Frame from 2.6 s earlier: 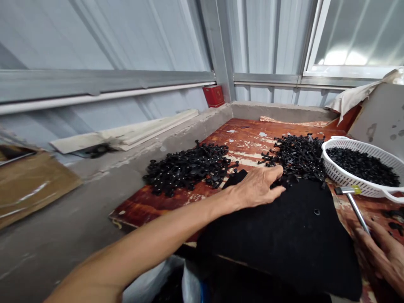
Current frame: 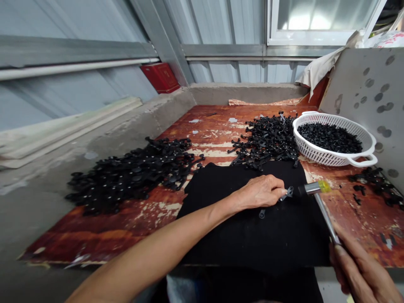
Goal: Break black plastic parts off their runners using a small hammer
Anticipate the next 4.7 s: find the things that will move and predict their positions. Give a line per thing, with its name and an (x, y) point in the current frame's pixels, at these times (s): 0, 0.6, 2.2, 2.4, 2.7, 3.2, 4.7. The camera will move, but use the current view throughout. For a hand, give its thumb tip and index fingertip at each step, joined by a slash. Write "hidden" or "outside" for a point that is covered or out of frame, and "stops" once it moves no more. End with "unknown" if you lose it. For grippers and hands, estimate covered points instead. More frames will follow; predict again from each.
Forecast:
small hammer with yellow tip: (326, 216) (341, 203) (334, 201) stops
right hand: (338, 250)/(332, 223) (344, 238)/(344, 207) (337, 218)/(333, 201) (340, 220)/(334, 203) (343, 220)/(336, 203) (341, 219)/(334, 202) (336, 221)/(335, 208)

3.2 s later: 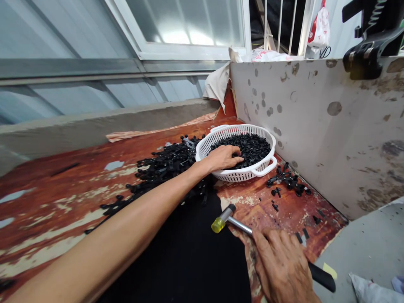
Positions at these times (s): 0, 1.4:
left hand: (243, 159)/(241, 158) (282, 201)/(279, 206)
right hand: (263, 249)/(254, 230) (263, 251)/(256, 238)

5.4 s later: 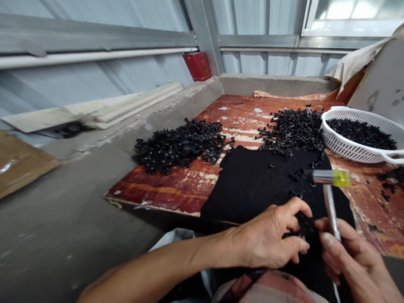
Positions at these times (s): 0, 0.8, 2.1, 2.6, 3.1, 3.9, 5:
small hammer with yellow tip: hidden (324, 204) hidden hidden (340, 227) (329, 220) (326, 212)
black plastic runner strip with ring ends: (305, 229) (301, 230) (286, 214) (286, 214) (285, 213) stops
left hand: (303, 247)/(308, 223) (303, 227)/(291, 228) (299, 190)/(290, 200) (298, 190)/(290, 201) (299, 191)/(286, 201) (293, 194)/(289, 202) (291, 194)/(285, 201)

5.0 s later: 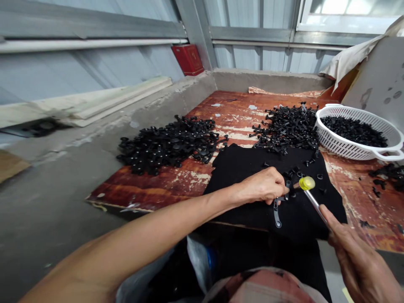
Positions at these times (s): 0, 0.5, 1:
small hammer with yellow tip: (319, 210) (340, 214) (329, 212)

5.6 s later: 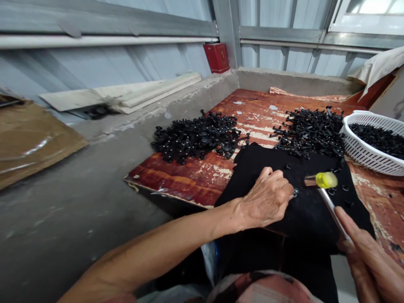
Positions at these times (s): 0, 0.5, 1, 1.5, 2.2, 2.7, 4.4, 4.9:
small hammer with yellow tip: (333, 212) (334, 210) (330, 209) (321, 207) (345, 210) (336, 210) hidden (353, 212)
black plastic runner piece with ring: (294, 193) (294, 192) (294, 195) (293, 194) (293, 193) (286, 182) hidden hidden
black plastic runner piece with ring: hidden hidden hidden hidden hidden hidden (273, 183) (282, 182)
left hand: (290, 195)/(284, 199) (292, 195)/(283, 201) (291, 195)/(283, 201) (291, 196)/(283, 201) (290, 196)/(282, 202) (283, 186)/(278, 188) (268, 182)/(272, 183) (275, 183)/(278, 186)
right hand: (344, 249)/(338, 214) (347, 249)/(346, 215) (343, 244)/(335, 209) (342, 245)/(327, 209) (346, 246)/(344, 211) (340, 237)/(337, 206) unknown

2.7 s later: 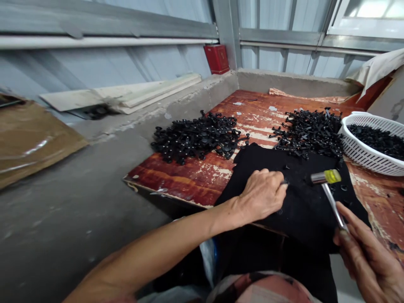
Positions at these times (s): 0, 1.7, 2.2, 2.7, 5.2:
small hammer with yellow tip: (335, 210) hidden (352, 212) (352, 212) hidden
black plastic runner piece with ring: hidden (273, 183) (281, 182) stops
left hand: (282, 186)/(278, 188) (268, 182)/(272, 183) (275, 183)/(278, 186) (277, 185)/(279, 189) (274, 184)/(276, 189)

